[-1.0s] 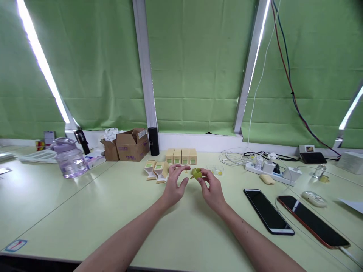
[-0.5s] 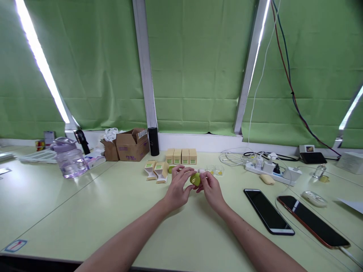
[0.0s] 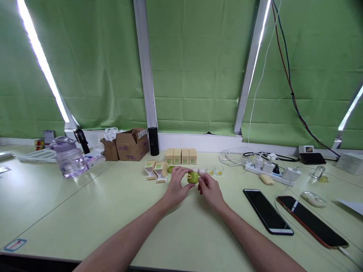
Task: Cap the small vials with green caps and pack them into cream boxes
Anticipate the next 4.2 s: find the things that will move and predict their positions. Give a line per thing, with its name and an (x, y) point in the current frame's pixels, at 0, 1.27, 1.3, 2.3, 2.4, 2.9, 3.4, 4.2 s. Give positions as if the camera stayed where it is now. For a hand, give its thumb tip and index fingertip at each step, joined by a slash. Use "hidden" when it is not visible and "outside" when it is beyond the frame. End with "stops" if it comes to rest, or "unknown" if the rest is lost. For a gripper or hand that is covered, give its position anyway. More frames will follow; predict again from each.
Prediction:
green cap: (193, 178) (181, 168) (181, 167) (184, 170) (185, 171) (186, 171) (189, 175) (191, 177)
small white insert: (201, 172) (200, 171) (200, 171) (200, 174) (200, 175) (199, 172) (196, 175) (196, 178)
left hand: (192, 183)/(193, 173) (184, 172)/(181, 165) (184, 172)/(181, 164) (188, 176)/(184, 166) (188, 177)/(184, 167) (188, 177)/(184, 167) (189, 182)/(189, 170) (191, 184)/(191, 172)
right hand: (199, 177)/(199, 184) (205, 172)/(201, 170) (204, 172)/(200, 169) (197, 176)/(199, 172) (196, 178)/(198, 173) (198, 174)/(199, 170) (197, 174)/(194, 172) (196, 175)/(191, 176)

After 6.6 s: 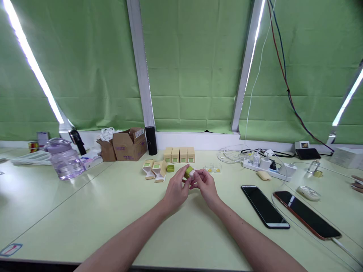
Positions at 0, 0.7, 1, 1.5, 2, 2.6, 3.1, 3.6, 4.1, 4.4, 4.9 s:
left hand: (190, 178)/(190, 165) (191, 176)/(193, 169) (192, 176)/(194, 169) (192, 174)/(193, 169) (196, 178)/(195, 170) (195, 177)/(195, 171) (195, 177)/(195, 171) (194, 178)/(192, 168) (184, 176)/(186, 166) (185, 179)/(194, 171) (190, 180)/(192, 170)
right hand: (194, 172)/(194, 175) (193, 181)/(188, 173) (194, 181)/(188, 174) (193, 180)/(188, 175) (195, 183)/(188, 173) (194, 182)/(188, 176) (194, 182)/(188, 177) (194, 181)/(192, 169) (194, 173)/(197, 168) (195, 170)/(195, 170) (200, 168)/(193, 174)

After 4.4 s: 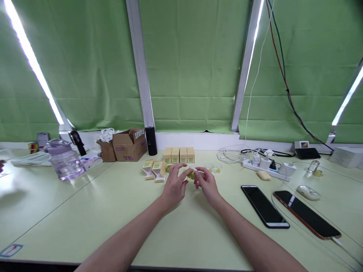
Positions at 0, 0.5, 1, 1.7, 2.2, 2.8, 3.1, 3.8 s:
green cap: (192, 175) (191, 175) (186, 172) (181, 167) (177, 164) (180, 165) (181, 165) (184, 169)
small white insert: hidden hidden hidden hidden (181, 168) (183, 168) (183, 169) (187, 172)
clear vial with yellow mark: (208, 169) (208, 169) (208, 169) (191, 185) (197, 174) (193, 178) (192, 181) (190, 177)
left hand: (184, 179)/(193, 171) (189, 180)/(192, 170) (186, 176)/(186, 167) (181, 170)/(178, 163) (179, 166)/(177, 166) (181, 167)/(180, 167) (181, 167)/(181, 167) (184, 169)/(184, 169)
right hand: (195, 170)/(195, 170) (200, 168)/(193, 174) (213, 171)/(210, 165) (195, 190)/(193, 176) (202, 167)/(194, 171) (196, 175)/(196, 169) (193, 180)/(195, 170) (194, 175)/(193, 172)

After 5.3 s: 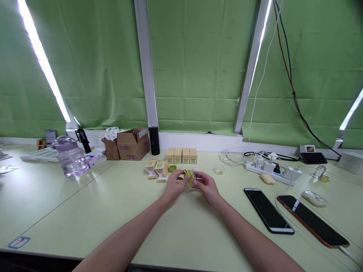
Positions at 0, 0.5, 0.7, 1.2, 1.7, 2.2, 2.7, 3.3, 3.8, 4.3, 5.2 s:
green cap: (189, 175) (189, 176) (189, 176) (189, 176) (192, 174) (192, 174) (198, 171) (196, 171) (193, 174) stops
clear vial with yellow mark: (191, 180) (190, 181) (190, 181) (190, 181) (192, 179) (192, 179) (199, 175) (200, 172) (196, 176) (195, 177) (193, 180)
right hand: (193, 181)/(193, 174) (190, 184)/(192, 173) (190, 184)/(191, 173) (190, 182)/(193, 172) (193, 179)/(196, 170) (194, 178)/(195, 171) (202, 171)/(200, 170) (203, 171)/(201, 167) (198, 176)/(202, 166) (194, 182)/(200, 166) (194, 180)/(194, 172)

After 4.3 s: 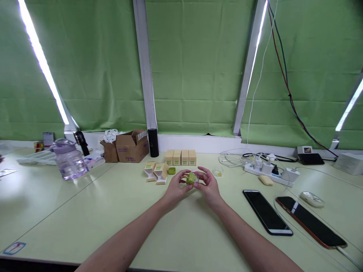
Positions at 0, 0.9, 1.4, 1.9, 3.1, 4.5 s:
clear vial with yellow mark: (193, 179) (192, 182) (191, 188) stops
cream box with green label: (161, 172) (161, 172) (160, 165) (179, 158) (197, 171) (183, 164)
left hand: (195, 185)/(191, 172) (166, 176)/(166, 174) (161, 173)/(163, 175) (176, 171)/(180, 170) (187, 178)/(187, 164) (184, 175)/(178, 164)
right hand: (193, 184)/(199, 168) (193, 182)/(193, 174) (194, 189)/(192, 181) (194, 179)/(195, 174) (200, 181)/(199, 167) (200, 181)/(200, 169)

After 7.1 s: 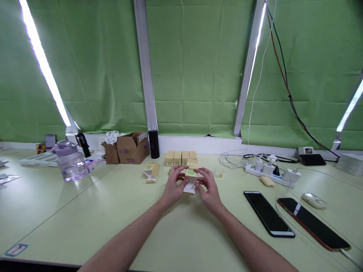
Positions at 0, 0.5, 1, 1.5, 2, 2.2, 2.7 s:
left hand: (188, 178)/(189, 168) (190, 178)/(189, 169) (191, 180)/(191, 167) (195, 189)/(192, 167) (192, 183)/(188, 168) (191, 181)/(187, 168) (190, 180)/(186, 170)

